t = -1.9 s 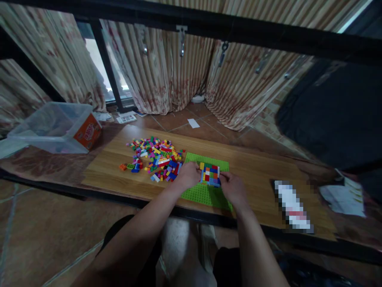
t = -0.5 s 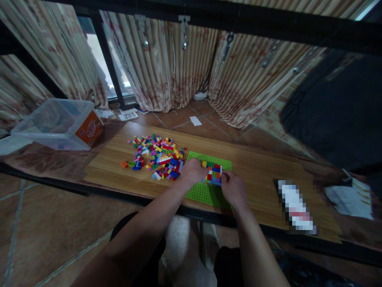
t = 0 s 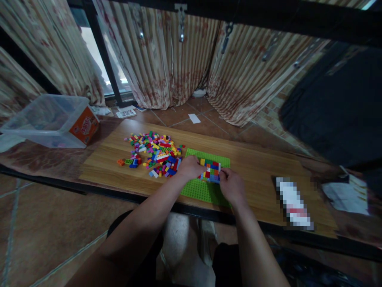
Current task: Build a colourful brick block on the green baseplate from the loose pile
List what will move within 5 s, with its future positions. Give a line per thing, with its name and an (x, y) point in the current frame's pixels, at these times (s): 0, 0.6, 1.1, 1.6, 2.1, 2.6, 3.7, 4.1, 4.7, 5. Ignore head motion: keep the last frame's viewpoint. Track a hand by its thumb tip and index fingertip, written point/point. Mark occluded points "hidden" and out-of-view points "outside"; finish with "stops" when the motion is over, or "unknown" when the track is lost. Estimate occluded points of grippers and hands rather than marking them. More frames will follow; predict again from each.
left hand: (205, 170)/(200, 173) (205, 168)/(200, 171) (206, 169)/(200, 166) (208, 169)/(200, 166) (206, 169)/(200, 166) (202, 166)/(199, 165) (202, 181)/(201, 174) (200, 179)/(200, 174) stops

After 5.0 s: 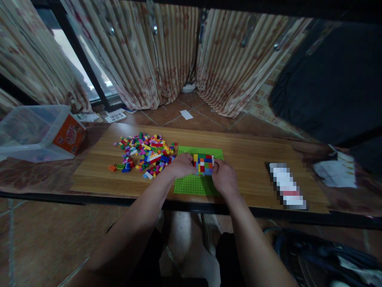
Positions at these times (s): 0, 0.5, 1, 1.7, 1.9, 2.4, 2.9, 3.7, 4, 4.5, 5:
left hand: (195, 174)/(194, 171) (195, 173)/(195, 172) (193, 169)/(195, 170) (196, 165)/(195, 164) (196, 166)/(194, 163) (196, 167)/(194, 162) (194, 165)/(194, 164) (158, 164)/(164, 161) (141, 164)/(148, 161) (136, 138)/(132, 133) (146, 141)/(145, 138)

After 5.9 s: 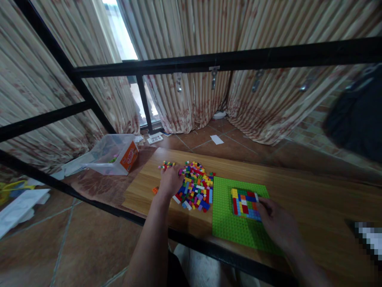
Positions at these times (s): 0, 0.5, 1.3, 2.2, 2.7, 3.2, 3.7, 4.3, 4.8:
blue brick: (205, 205) (205, 205) (205, 205) (205, 205) (205, 205) (205, 204) (205, 203) (225, 191) (240, 190)
small pink brick: (180, 171) (191, 171) (248, 192) hidden hidden hidden hidden hidden hidden
left hand: (182, 175)/(185, 169) (192, 177)/(198, 171) (249, 196)/(247, 191) (203, 179)/(205, 179) (190, 184)/(194, 187) (190, 183)/(196, 187) (193, 184)/(196, 189) (225, 187)/(228, 192) (239, 189)/(240, 188)
right hand: (259, 203)/(255, 201) (264, 201)/(260, 199) (253, 196)/(246, 192) (232, 199)/(228, 199) (214, 196)/(208, 194) (208, 204)/(205, 203) (207, 205)/(202, 204) (228, 195)/(222, 189) (244, 195)/(240, 188)

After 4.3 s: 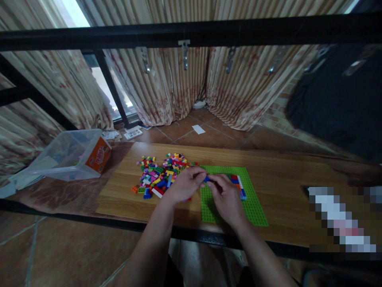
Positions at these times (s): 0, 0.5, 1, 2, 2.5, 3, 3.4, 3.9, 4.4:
blue brick: (207, 179) (221, 176) (228, 172) (222, 175) (222, 174) (221, 174) (222, 175) (224, 177) (224, 178)
left hand: (206, 176)/(210, 180) (219, 176)/(220, 174) (225, 172)/(227, 172) (218, 172)/(224, 171) (219, 173)/(224, 171) (217, 173)/(224, 172) (218, 173)/(224, 173) (222, 171)/(223, 180) (222, 172)/(225, 177)
right hand: (209, 183)/(204, 178) (224, 180)/(220, 175) (233, 174)/(228, 171) (228, 176)/(222, 174) (228, 176)/(222, 174) (227, 176)/(221, 175) (228, 175)/(224, 171) (227, 172)/(222, 174) (227, 173)/(222, 175)

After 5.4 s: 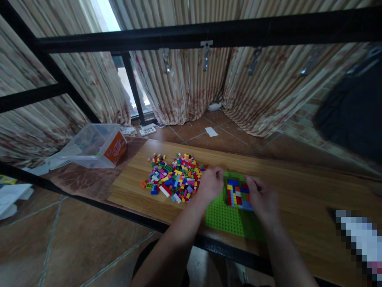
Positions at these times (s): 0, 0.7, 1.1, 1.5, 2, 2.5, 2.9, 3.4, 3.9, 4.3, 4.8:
small orange brick: hidden hidden hidden (222, 173) (238, 181) (246, 183) (241, 182) stops
left hand: (222, 172)/(228, 175) (187, 176)/(194, 173) (188, 175)/(192, 174) (223, 177)/(224, 175) (241, 189)/(241, 176) (222, 175)/(226, 172) (229, 183)/(237, 178) (234, 189)/(245, 181) (235, 195)/(240, 181) (223, 179)/(224, 173) (192, 170)/(191, 167)
right hand: (250, 178)/(243, 180) (250, 181)/(246, 182) (250, 181)/(245, 182) (249, 181)/(243, 178) (240, 185)/(235, 179) (251, 184)/(245, 181) (244, 184)/(238, 180) (244, 184)/(237, 180) (244, 184)/(237, 181) (246, 184)/(243, 178) (248, 183)/(243, 181)

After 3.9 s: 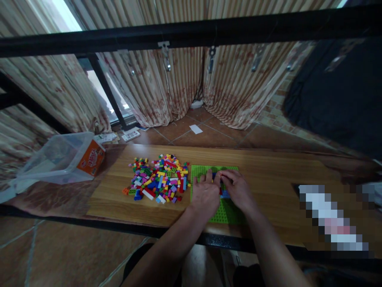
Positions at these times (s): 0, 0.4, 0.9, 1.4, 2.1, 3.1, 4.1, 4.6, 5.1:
green brick: hidden hidden hidden hidden hidden hidden hidden (148, 168) (209, 173)
left hand: (215, 187)/(218, 174) (202, 174)/(204, 169) (173, 170)/(173, 168) (171, 170)/(172, 170) (181, 164)/(183, 165) (207, 169)/(208, 169) (164, 171)/(166, 164) (152, 171)/(150, 165) (208, 169)/(211, 169)
right hand: (222, 175)/(217, 174) (223, 175)/(222, 170) (225, 174)/(223, 173) (229, 173)/(223, 173) (233, 170)/(227, 168) (224, 175)/(224, 169) (221, 176)/(222, 169) (243, 168)/(247, 162) (249, 167)/(245, 169)

